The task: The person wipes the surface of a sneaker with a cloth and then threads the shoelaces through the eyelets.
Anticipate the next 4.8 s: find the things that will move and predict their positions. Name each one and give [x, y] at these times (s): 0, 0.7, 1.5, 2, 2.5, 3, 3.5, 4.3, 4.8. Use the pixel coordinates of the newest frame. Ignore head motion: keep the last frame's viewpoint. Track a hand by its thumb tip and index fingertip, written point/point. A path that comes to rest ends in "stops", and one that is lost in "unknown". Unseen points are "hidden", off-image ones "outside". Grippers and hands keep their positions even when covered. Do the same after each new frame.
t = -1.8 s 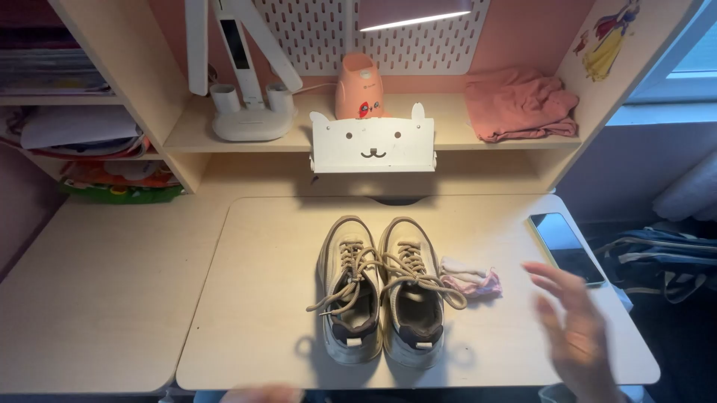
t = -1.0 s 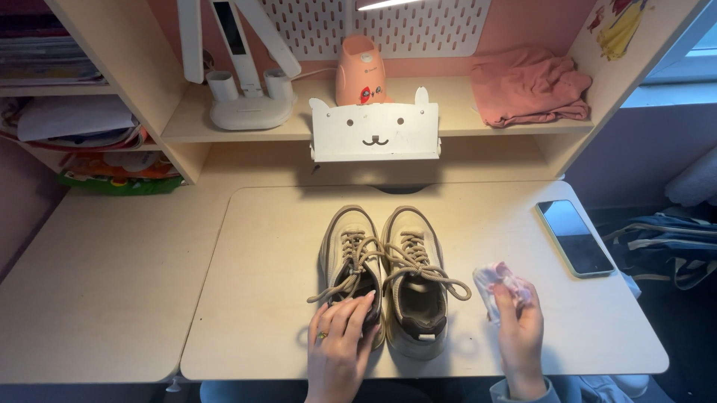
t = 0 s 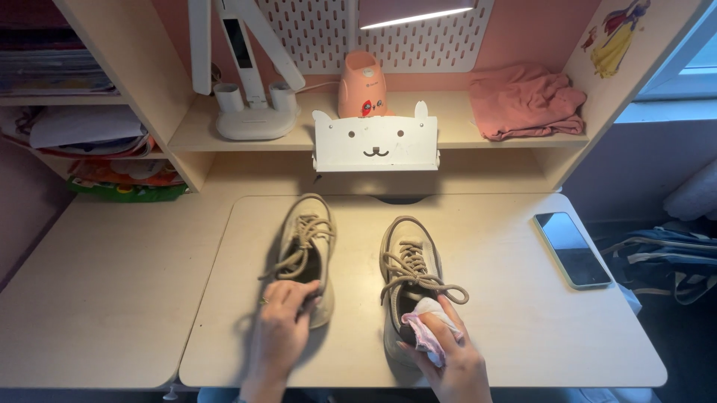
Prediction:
beige sneaker: [305, 257] [246, 240] [260, 254] stops
beige sneaker: [412, 289] [411, 287] [411, 286] [412, 293] [410, 294] [389, 298] [390, 300] [385, 296] [386, 303]
pink and white cloth: [430, 327] [429, 326] [431, 325] [431, 329] [429, 334] [403, 341] [454, 341] [423, 312] [405, 294]
tan shoelace: [414, 272] [414, 270] [414, 269] [414, 276] [409, 276] [389, 284] [389, 285] [374, 270] [378, 268]
left hand: [316, 300]/[317, 283] [251, 272]/[248, 261] [336, 299]/[327, 268] unknown
right hand: [404, 344]/[415, 318] [402, 343]/[419, 316] [403, 343]/[418, 316] [403, 343]/[416, 317] [407, 347]/[415, 325] [376, 357]/[387, 333] [442, 342]/[443, 329] [394, 291]/[394, 296] [399, 290]/[394, 287]

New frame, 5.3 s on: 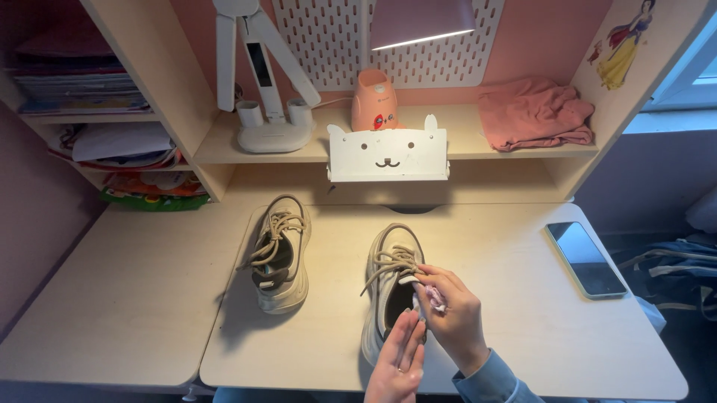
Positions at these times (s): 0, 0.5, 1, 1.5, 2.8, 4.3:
beige sneaker: [394, 297] [386, 302] [384, 308] [390, 319] [389, 316] [378, 304]
pink and white cloth: [430, 298] [424, 374] [478, 321] [431, 290] [438, 276] [461, 299]
tan shoelace: [399, 263] [397, 310] [387, 330] [399, 342] [403, 336] [380, 285]
left hand: [421, 374]/[407, 318] [380, 305]/[403, 339] [373, 320]/[389, 335] [388, 337]/[391, 319] [406, 354]/[392, 318] [330, 339]/[316, 265]
right hand: [418, 287]/[416, 280] [402, 352]/[403, 342] [501, 303]/[480, 285] [428, 315]/[433, 287] [447, 300]/[437, 281] [406, 335]/[407, 333]

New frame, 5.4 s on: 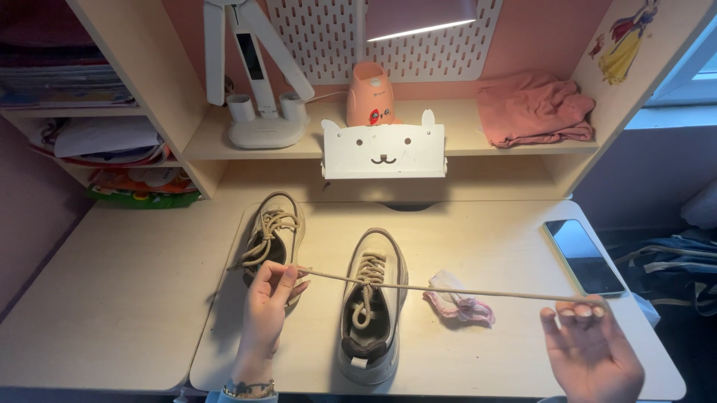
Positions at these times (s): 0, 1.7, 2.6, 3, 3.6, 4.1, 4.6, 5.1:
smartphone: [583, 256] [583, 256] [583, 256] [586, 260] [605, 266] [626, 327] [620, 337] [620, 334]
left hand: [291, 268]/[295, 279] [180, 304]/[190, 311] [372, 337]/[373, 320] stops
right hand: [602, 312]/[596, 310] [576, 356]/[609, 379] [576, 285]/[622, 273] [573, 281]/[634, 269] [583, 300]/[641, 277] [603, 349]/[669, 349] [599, 357]/[664, 361] [587, 351]/[661, 349]

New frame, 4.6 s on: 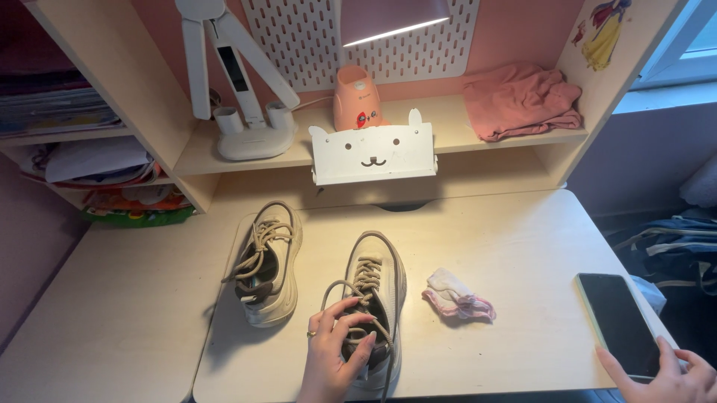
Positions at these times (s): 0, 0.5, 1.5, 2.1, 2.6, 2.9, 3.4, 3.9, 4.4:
smartphone: [620, 325] [618, 322] [617, 322] [617, 319] [620, 307] [655, 298] [714, 325] outside [624, 317]
left hand: [370, 338]/[372, 321] [370, 338]/[372, 320] [369, 340]/[371, 322] [369, 339]/[371, 322] [368, 339]/[370, 322] [369, 338]/[371, 323] [369, 338]/[371, 322] [369, 339]/[371, 324] [348, 328]/[356, 313]
right hand: [603, 345]/[670, 345] [591, 340]/[665, 333] [593, 316]/[650, 320] [584, 324]/[661, 330] [600, 325]/[663, 320] [615, 318]/[702, 302] [666, 335]/[700, 340] [666, 340]/outside [598, 324]/[663, 323]

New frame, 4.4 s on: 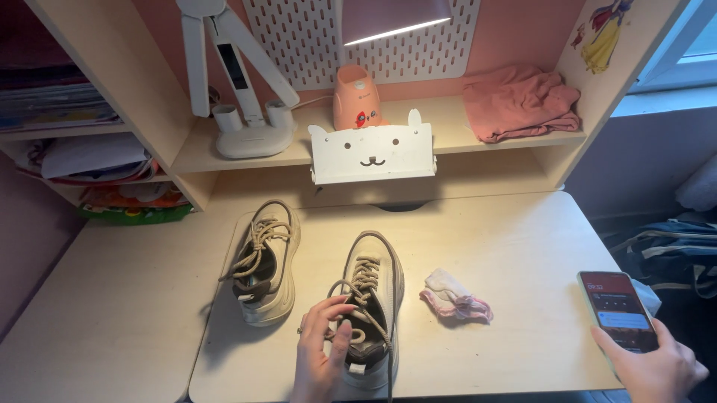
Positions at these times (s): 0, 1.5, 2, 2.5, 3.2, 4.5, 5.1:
beige sneaker: [371, 310] [371, 310] [371, 310] [373, 310] [383, 319] [384, 312] [385, 312]
tan shoelace: [363, 290] [361, 294] [363, 295] [365, 293] [378, 291] stops
left hand: [345, 325]/[354, 310] [351, 316]/[342, 327] [352, 342]/[359, 329] [357, 300]/[363, 292] [356, 299]/[354, 289] [359, 367]/[368, 351] [373, 306]/[374, 284]
right hand: [593, 323]/[657, 322] [381, 359]/[392, 351] outside [497, 402]/[488, 396] [409, 294]/[406, 298] [431, 347]/[429, 346] [399, 301]/[394, 281]

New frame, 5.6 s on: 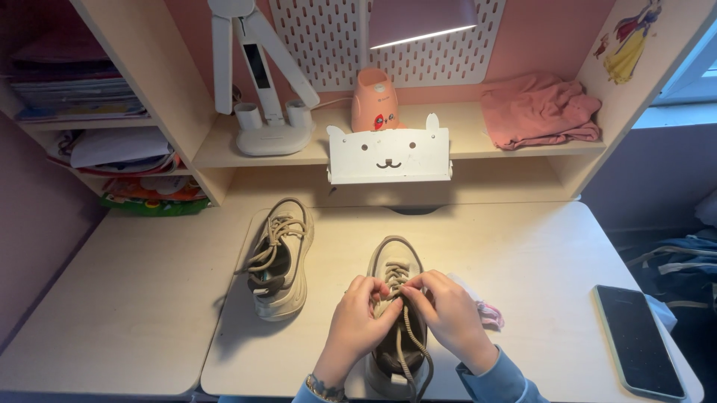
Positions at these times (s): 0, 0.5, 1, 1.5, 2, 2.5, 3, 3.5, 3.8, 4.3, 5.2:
tan shoelace: [397, 291] [398, 293] [394, 292] [395, 290] [394, 290] [388, 287] [388, 291] [382, 294] [377, 296] [367, 301] [395, 295]
left hand: [399, 304]/[387, 302] [388, 287]/[373, 294] [380, 301]/[376, 297] [369, 271]/[369, 269] [354, 270]/[352, 275] [358, 269]/[357, 267] [359, 287]/[356, 282] [361, 287]/[362, 285] [350, 285]/[352, 282] [311, 266]/[317, 266] [372, 359]/[363, 370]
right hand: [406, 290]/[409, 296] [417, 286]/[418, 304] [414, 309]/[422, 305] [419, 332]/[432, 336] [420, 334]/[435, 340] [421, 333]/[436, 341] [420, 334]/[436, 340] [420, 334]/[438, 340] [421, 335]/[438, 341] [422, 335]/[439, 341] [426, 325]/[438, 339]

